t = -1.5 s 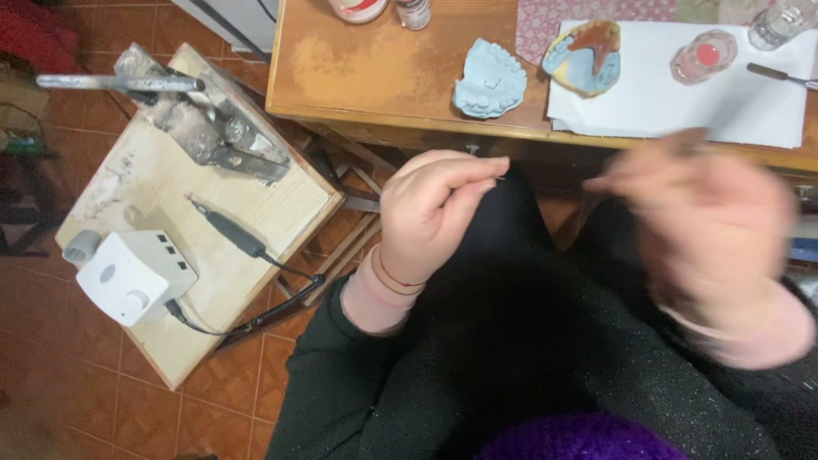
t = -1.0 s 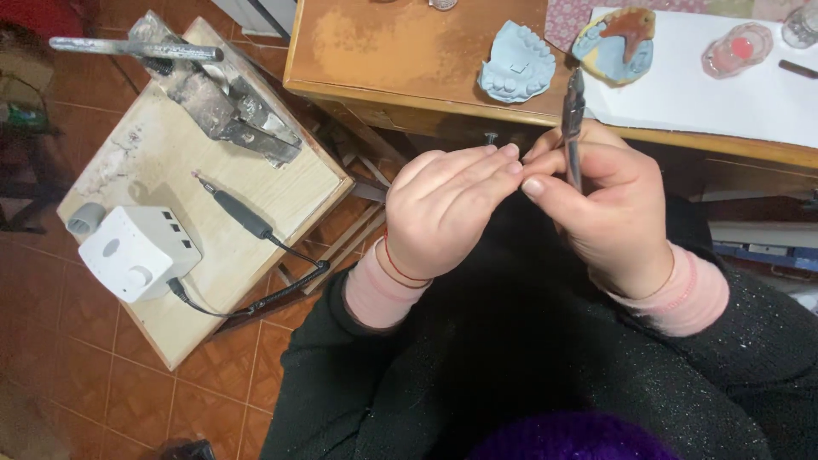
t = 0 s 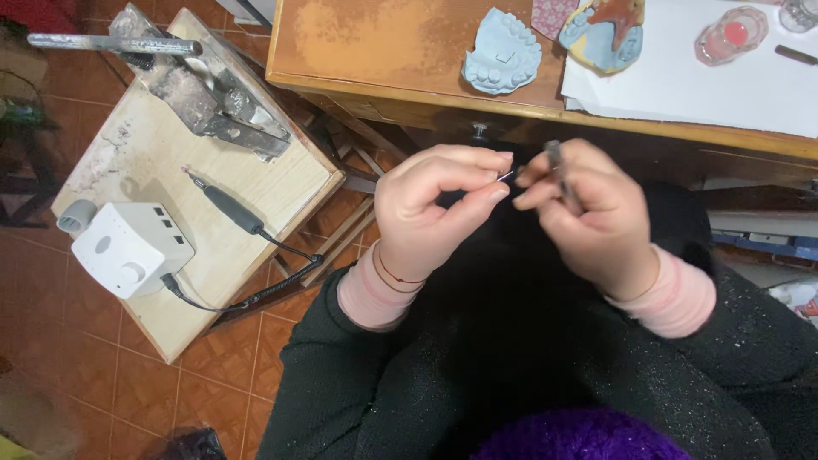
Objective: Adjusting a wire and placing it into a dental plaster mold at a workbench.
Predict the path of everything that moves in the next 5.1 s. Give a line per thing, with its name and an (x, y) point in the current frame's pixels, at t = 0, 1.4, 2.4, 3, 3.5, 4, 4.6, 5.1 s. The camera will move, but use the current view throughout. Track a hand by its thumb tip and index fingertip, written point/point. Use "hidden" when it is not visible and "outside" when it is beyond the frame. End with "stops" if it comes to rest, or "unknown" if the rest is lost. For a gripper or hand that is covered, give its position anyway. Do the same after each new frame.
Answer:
metal dental pliers: (560, 172) (541, 200) (537, 205) (541, 218) (549, 226) (547, 206) (549, 221) (543, 218)
thin metal wire: (506, 175) (504, 193) (516, 205) (522, 216) (527, 224) (531, 212) (529, 220) (522, 215)
left hand: (504, 187)/(487, 181) (513, 202)/(506, 179) (512, 214)/(505, 204) (517, 221)/(511, 209) (519, 227)/(515, 217) (527, 218)/(521, 206) (524, 226)/(520, 215) (516, 220)/(513, 212)
right hand: (544, 197)/(530, 194) (542, 205)/(523, 214) (524, 197)/(525, 200) (530, 220)/(520, 219) (540, 234)/(539, 245) (523, 199)/(532, 200) (528, 216)/(535, 220) (528, 221)/(532, 229)

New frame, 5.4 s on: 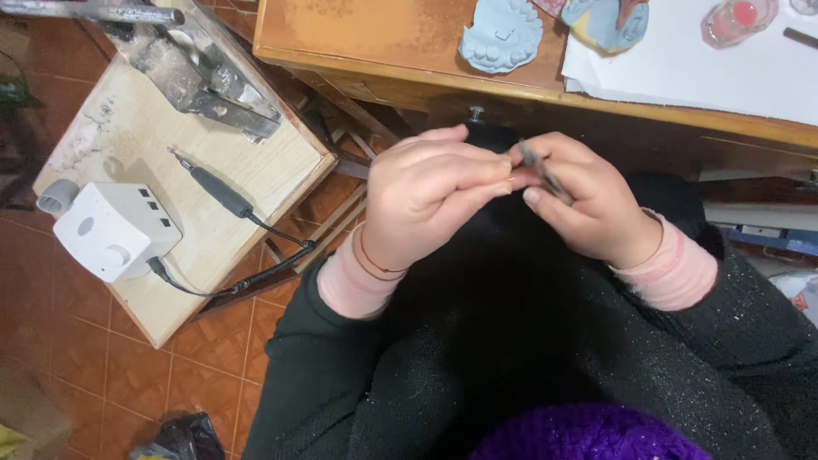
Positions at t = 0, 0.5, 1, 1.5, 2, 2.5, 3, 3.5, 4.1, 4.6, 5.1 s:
metal dental pliers: (542, 171) (579, 125) (587, 126) (611, 121) (615, 121) (618, 123) (615, 126) (604, 132) (581, 152) (576, 152) (574, 154)
thin metal wire: (514, 179) (530, 188) (511, 139) (475, 75) hidden hidden hidden (553, 65) (565, 127) (562, 128) (558, 127)
left hand: (508, 180)/(504, 170) (524, 188)/(525, 178) (489, 129)/(481, 126) (462, 78)/(460, 71) (515, 60)/(516, 50) (511, 54)/(504, 45) (509, 51)/(502, 44) (535, 63)/(520, 53) (544, 131)/(541, 141) stops
right hand: (531, 193)/(516, 183) (538, 190)/(535, 182) (542, 193)/(537, 180) (561, 178)/(555, 163) (564, 179)/(559, 163) (568, 179)/(564, 165) (568, 179)/(564, 167) (578, 185)/(561, 176) (576, 221)/(536, 173) (577, 206)/(541, 167) (577, 202)/(544, 171)

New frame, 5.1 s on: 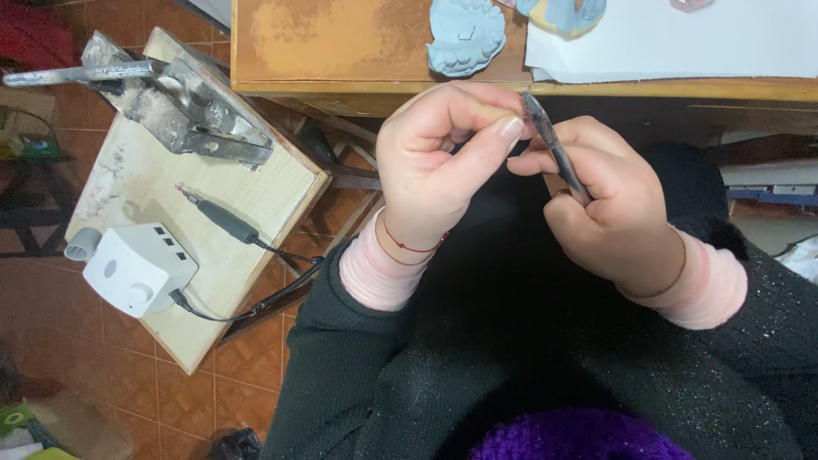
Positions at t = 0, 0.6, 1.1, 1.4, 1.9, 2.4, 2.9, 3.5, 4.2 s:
metal dental pliers: (551, 142) (557, 142) (556, 148) (550, 149) (551, 173) (549, 167) (536, 168) (542, 158) (593, 118)
thin metal wire: (527, 119) (529, 120) (527, 126) (523, 126) (521, 152) (517, 146) (507, 147) (518, 137) (526, 134)
left hand: (506, 126)/(504, 137) (511, 129)/(510, 137) (514, 140)/(530, 116) (509, 134)/(526, 117) (513, 154)/(530, 136) (506, 151)/(513, 133) (497, 157)/(490, 146) (507, 141)/(499, 138) (510, 140)/(513, 127)
right hand: (563, 190)/(522, 163) (564, 177)/(530, 170) (572, 180)/(535, 175) (567, 183)/(533, 178) (560, 201)/(540, 210) (555, 206)/(534, 217) (547, 200)/(523, 208) (553, 186)/(525, 186) (568, 186)/(538, 142)

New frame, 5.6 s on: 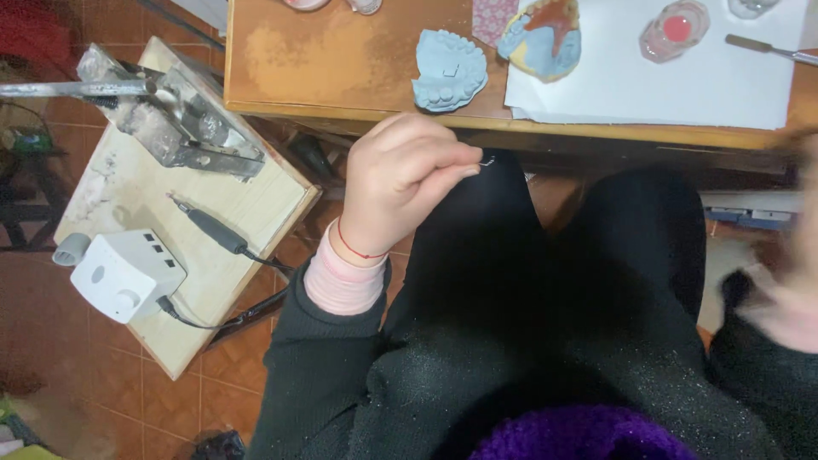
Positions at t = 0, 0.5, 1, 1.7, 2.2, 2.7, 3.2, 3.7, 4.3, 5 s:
thin metal wire: (487, 161) (496, 195) (477, 107) (470, 99) stops
light blue dental plaster mold: (450, 72) (450, 72) (450, 72) (464, 59) stops
left hand: (473, 166)/(465, 151) (481, 195)/(486, 188) (466, 108)/(455, 106) (464, 96)/(451, 91) (457, 97)/(446, 83) (459, 117)/(456, 88) (457, 114)/(457, 85) (457, 117)/(453, 86) (460, 116)/(458, 86) (459, 104)/(456, 93)

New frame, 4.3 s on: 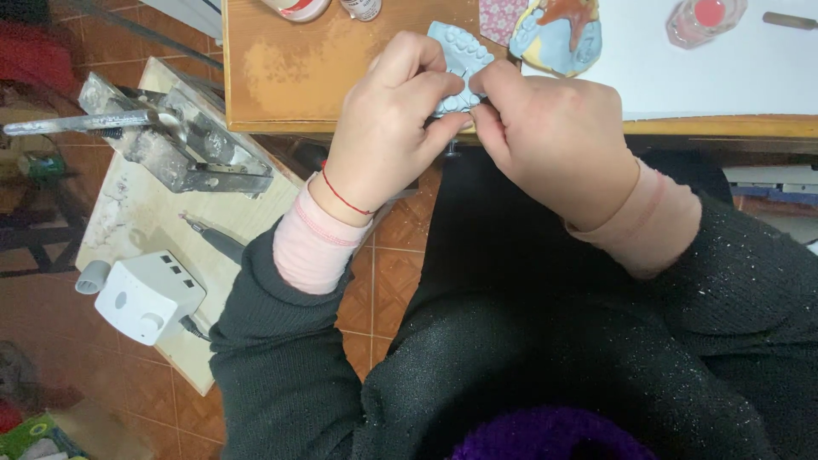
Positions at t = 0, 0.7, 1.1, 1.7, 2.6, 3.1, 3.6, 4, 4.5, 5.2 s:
metal dental pliers: hidden hidden hidden hidden outside outside outside (627, 202) (615, 210) (626, 206)
thin metal wire: (470, 102) (469, 103) (467, 82) (546, 154) (602, 219) (607, 192) (621, 158) (609, 188) (606, 202) (614, 197)
light blue dental plaster mold: (458, 64) (458, 62) (464, 56) (441, 36) stops
left hand: (461, 118)/(457, 87) (459, 105)/(456, 94) (453, 100)/(453, 89) (519, 170)/(530, 138) (596, 228)/(581, 235) (599, 186)/(589, 197) (607, 161)/(600, 177) (598, 194)/(600, 205) (593, 213)/(588, 227) (605, 205)/(594, 223)
right hand: (475, 108)/(486, 95) (476, 106)/(491, 96) (478, 106)/(483, 79) (544, 160)/(562, 156) (809, 161)/(817, 162) outside outside (619, 200)/(598, 193) (567, 193)/(571, 190) (575, 181)/(578, 184)

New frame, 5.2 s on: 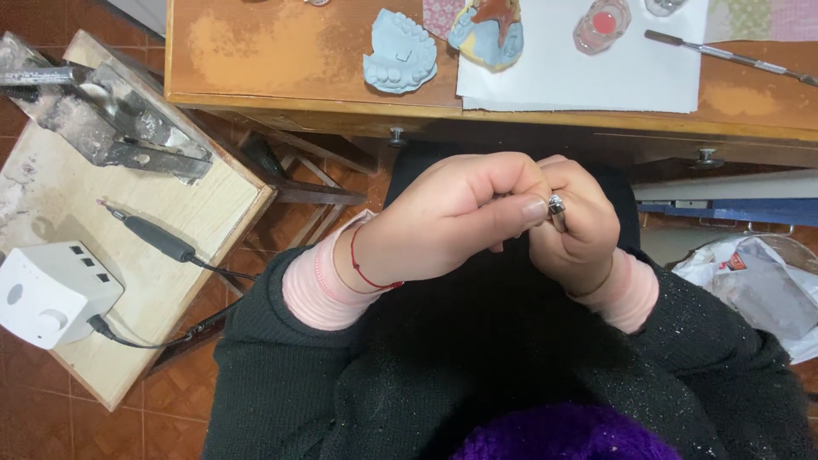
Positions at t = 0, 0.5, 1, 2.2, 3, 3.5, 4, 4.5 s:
metal dental pliers: (557, 211) (573, 197) (558, 194) (567, 181) (564, 189) (568, 195) (567, 192) (557, 188)
thin metal wire: (548, 204) (554, 187) (544, 187) (557, 172) (556, 174) (547, 185) (544, 182) (545, 175)
left hand: (539, 207)/(531, 226) (539, 213)/(549, 189) (540, 194)/(540, 183) (563, 201)/(547, 172) (556, 189)/(547, 171) (561, 195)/(554, 175) (566, 203)/(552, 176) (538, 178)/(534, 172)
right hand: (516, 192)/(518, 195) (549, 187)/(538, 187) (546, 185)/(546, 192) (516, 189)/(531, 182) (542, 178)/(539, 184) (540, 179)/(539, 183) stops

